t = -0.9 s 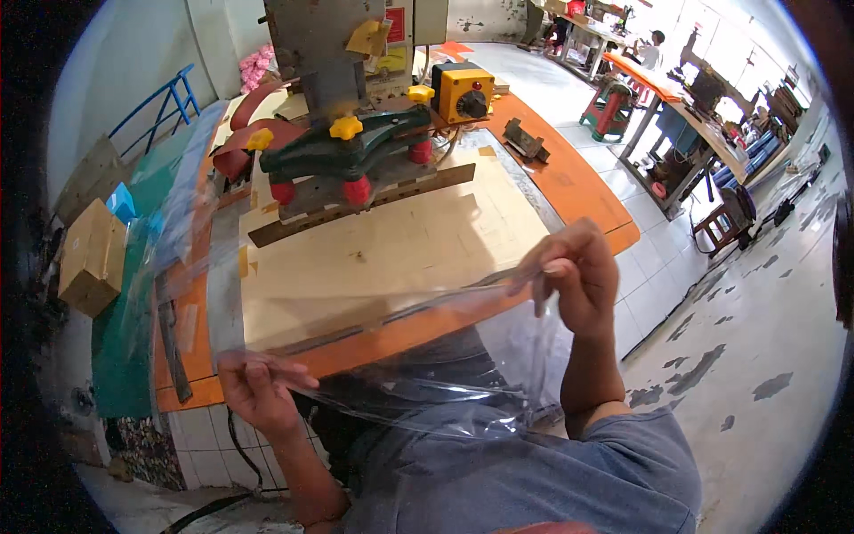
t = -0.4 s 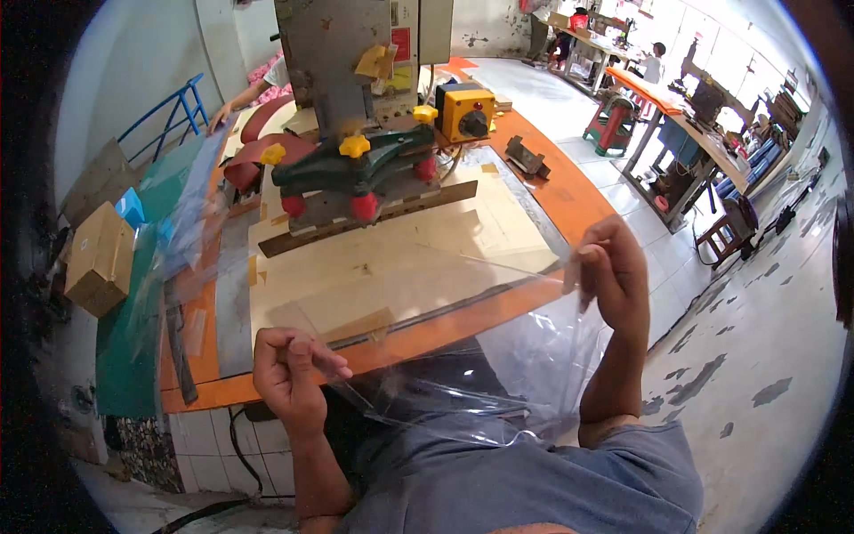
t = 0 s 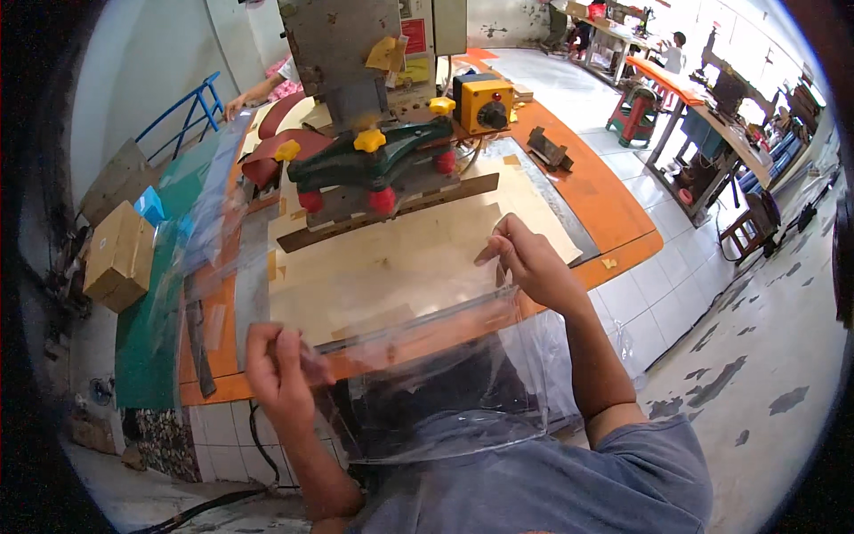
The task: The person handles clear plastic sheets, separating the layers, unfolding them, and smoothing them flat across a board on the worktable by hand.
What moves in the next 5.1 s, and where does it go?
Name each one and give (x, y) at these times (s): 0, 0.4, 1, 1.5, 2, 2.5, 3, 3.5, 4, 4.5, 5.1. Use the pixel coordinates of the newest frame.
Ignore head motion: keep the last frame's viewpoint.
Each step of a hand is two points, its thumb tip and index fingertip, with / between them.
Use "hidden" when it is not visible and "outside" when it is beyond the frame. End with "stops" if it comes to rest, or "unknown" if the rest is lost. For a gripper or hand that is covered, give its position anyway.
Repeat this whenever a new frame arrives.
clear plastic sheet: (420, 360) (408, 359) (407, 359) (417, 343) (431, 343) (433, 346) (430, 336) (442, 340) (443, 345) stops
left hand: (277, 329)/(285, 336) (318, 297)/(314, 307) (304, 314)/(306, 325) (315, 296)/(319, 305) (336, 301)/(329, 305) (337, 307)/(330, 311) (337, 301)/(332, 310) (341, 308)/(335, 309) (343, 310)/(333, 311) (342, 312)/(331, 323) (345, 312)/(332, 322)
right hand: (494, 236)/(500, 241) (470, 267)/(472, 270) (479, 256)/(481, 260) (486, 241)/(491, 249) (482, 241)/(493, 240) (482, 246)/(496, 244) (484, 244)/(496, 242) (486, 245)/(498, 247) (488, 248)/(501, 246) (486, 253)/(489, 247) (481, 259)/(492, 256)

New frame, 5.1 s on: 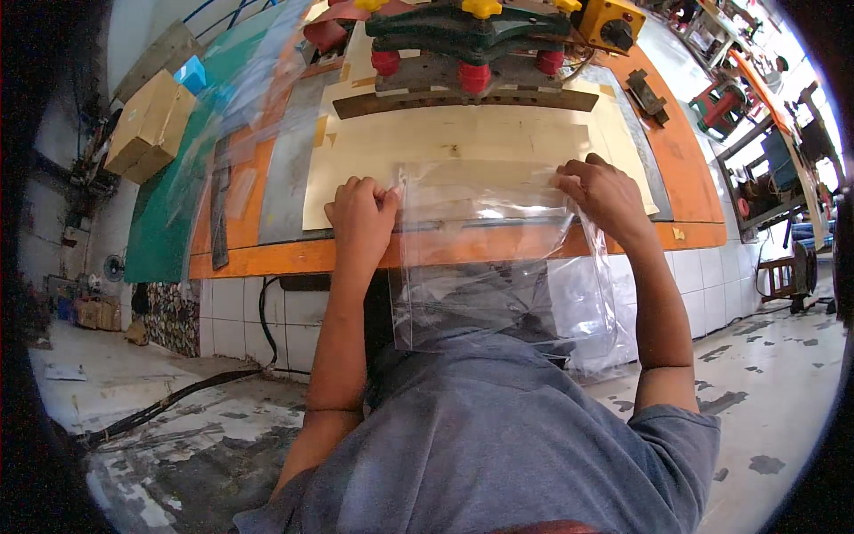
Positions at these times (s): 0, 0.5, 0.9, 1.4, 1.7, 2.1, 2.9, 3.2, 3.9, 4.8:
clear plastic sheet: (494, 256) (494, 245) (510, 202) (506, 198) (507, 197) (514, 198) (504, 199) (506, 199) (505, 204) (512, 193)
left hand: (396, 192)/(379, 200) (397, 183)/(381, 188) (416, 144)/(398, 151) (409, 137)/(396, 132) (412, 140)/(411, 127) (418, 136)/(418, 127) (412, 138)/(410, 124) (414, 139)/(411, 126) (415, 142)/(406, 135) (428, 145)/(411, 134)
right hand: (562, 176)/(571, 178) (571, 187)/(568, 169) (573, 139)/(571, 128) (569, 134)/(567, 124) (570, 135)/(566, 125) (576, 135)/(574, 128) (569, 136)/(566, 125) (570, 135)/(566, 127) (570, 135)/(568, 127) (576, 133)/(570, 121)

